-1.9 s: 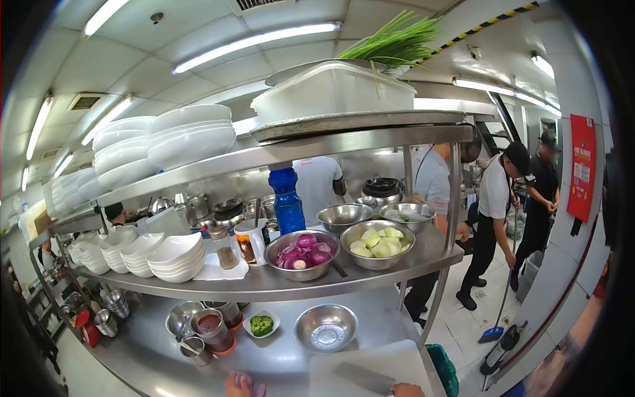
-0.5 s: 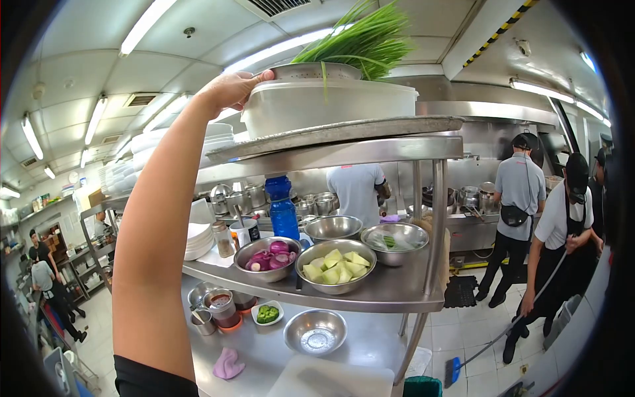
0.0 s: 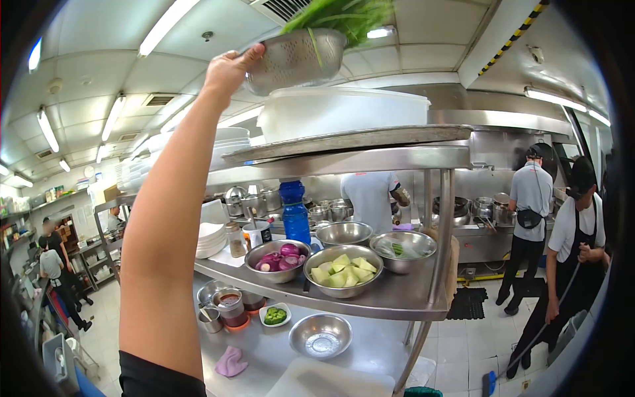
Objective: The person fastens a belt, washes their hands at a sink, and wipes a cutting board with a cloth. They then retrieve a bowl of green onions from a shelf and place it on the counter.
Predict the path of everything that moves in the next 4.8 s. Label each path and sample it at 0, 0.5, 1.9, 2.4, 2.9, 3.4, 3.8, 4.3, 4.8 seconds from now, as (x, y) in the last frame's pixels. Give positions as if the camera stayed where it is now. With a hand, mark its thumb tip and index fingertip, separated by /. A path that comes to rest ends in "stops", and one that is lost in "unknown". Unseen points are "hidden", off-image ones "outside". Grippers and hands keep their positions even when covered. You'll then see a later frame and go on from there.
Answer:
metal colander bowl: hidden (157, 84) (228, 379) (225, 378) (225, 378) (225, 378) (225, 378) (225, 378) (233, 385)
bunch of green onions: hidden (230, 54) (236, 368) (238, 363) (242, 367) (245, 369) (249, 371) stops

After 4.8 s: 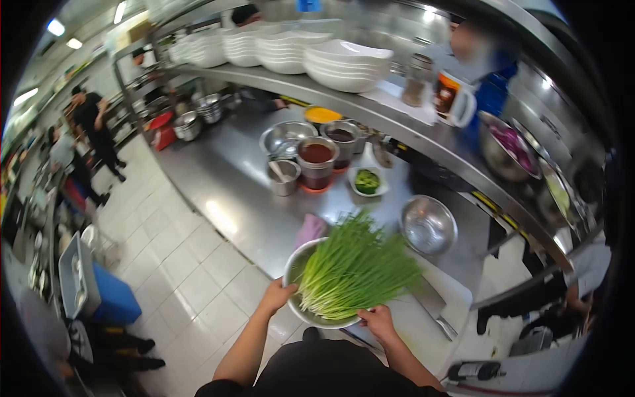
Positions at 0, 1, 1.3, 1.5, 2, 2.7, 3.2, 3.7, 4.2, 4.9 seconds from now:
metal colander bowl: (325, 283) (213, 304) (200, 309) (207, 302) (261, 258) (296, 265) (300, 266) (300, 266) (300, 266) (306, 262)
bunch of green onions: (355, 270) (208, 271) (196, 279) (203, 271) (261, 228) (286, 237) (293, 239) (293, 239) (293, 239) (290, 233)
purple cloth: (311, 229) (310, 236) (348, 225) (344, 276) (348, 300) (369, 256) stops
left hand: (295, 285)/(295, 279) (203, 336)/(188, 320) (197, 344)/(182, 330) (199, 334)/(184, 321) (248, 287)/(234, 271) (269, 291)/(256, 280) (288, 287)/(286, 270) (299, 290)/(298, 273) (299, 291)/(299, 275) (258, 349)/(258, 348)
right hand: (358, 309)/(360, 311) (304, 257)/(297, 237) (329, 237)/(334, 223) (326, 285)/(328, 273) (336, 297)/(338, 279) (306, 278)/(317, 270) (303, 284)/(311, 268) (307, 280)/(311, 258) (309, 282)/(312, 261) (315, 273)/(314, 251)

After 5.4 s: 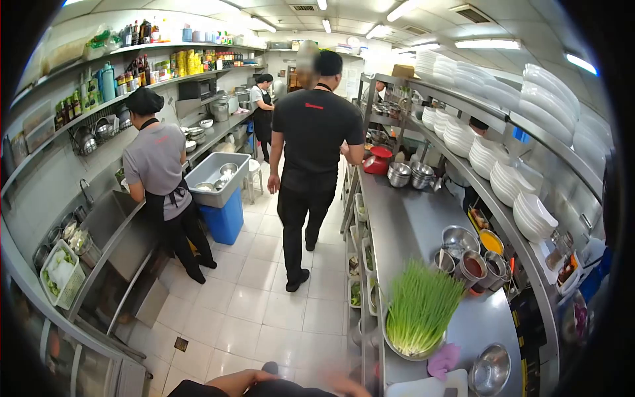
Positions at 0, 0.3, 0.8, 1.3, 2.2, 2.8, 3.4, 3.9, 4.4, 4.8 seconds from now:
metal colander bowl: (414, 332) (414, 332) (414, 332) (414, 332) (335, 305) (264, 291) (256, 296) (251, 300) (254, 299) (264, 294)
bunch of green onions: (422, 308) (422, 308) (422, 308) (422, 308) (328, 284) (238, 270) (232, 281) (227, 294) (229, 292) (235, 287)
left hand: (282, 371)/(277, 381) (290, 348)/(290, 350) (233, 352)/(229, 352) unknown
right hand: (317, 375)/(314, 372) (293, 362)/(293, 364) (326, 353)/(317, 356) unknown

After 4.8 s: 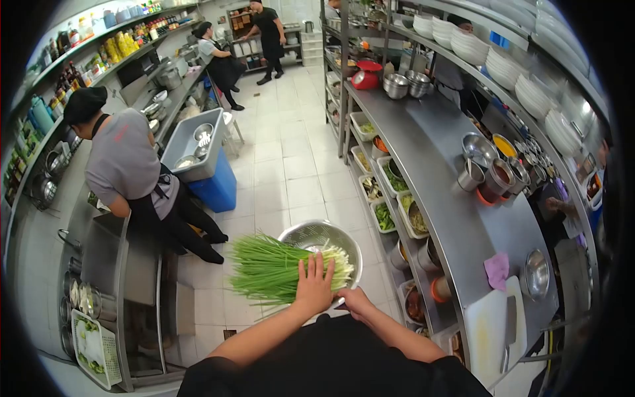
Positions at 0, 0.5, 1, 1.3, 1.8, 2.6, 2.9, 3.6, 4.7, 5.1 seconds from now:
metal colander bowl: (319, 263) (318, 269) (321, 264) (326, 260) (322, 274) (313, 184) (324, 124) (360, 179) (457, 226) (458, 225)
bunch of green onions: (286, 270) (282, 273) (288, 269) (294, 271) (287, 281) (272, 185) (289, 115) (343, 158) (466, 182) (467, 184)
left hand: (338, 290)/(329, 255) (324, 288)/(324, 251) (326, 273)/(331, 248) (332, 290)/(341, 264) (327, 295)/(340, 262) (310, 200)/(318, 169) (319, 139)/(335, 106) (362, 180)/(366, 168) (464, 225)/(470, 225) (458, 230)/(473, 227)
right hand: (335, 293)/(331, 286) (334, 294)/(331, 289) (338, 290)/(335, 283) (342, 293)/(339, 289) (342, 302)/(339, 294) (333, 221)/(330, 212) (342, 155)/(336, 148) (373, 202)/(366, 197) (452, 245)/(447, 246) (455, 242)/(450, 247)

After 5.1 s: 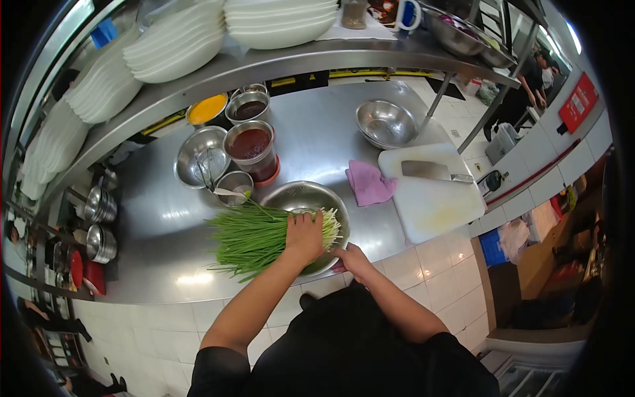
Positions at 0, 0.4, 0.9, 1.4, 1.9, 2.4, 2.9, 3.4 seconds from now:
bunch of green onions: (272, 238) (276, 238) (292, 245) (297, 243) (305, 236) (305, 238) (298, 235) (294, 237)
left hand: (316, 239)/(316, 215) (313, 230)/(309, 206) (324, 229)/(314, 210) (331, 221)/(316, 208) (328, 219)/(313, 204) (323, 216)/(309, 197) (306, 214)/(294, 200) (309, 211)/(296, 206)
right hand: (331, 247)/(331, 248) (332, 246)/(331, 244) (342, 234)/(337, 235) (341, 234)/(337, 233) (352, 195)/(343, 190) (333, 193)/(323, 191) (317, 201)/(311, 189) (301, 230)/(294, 226)

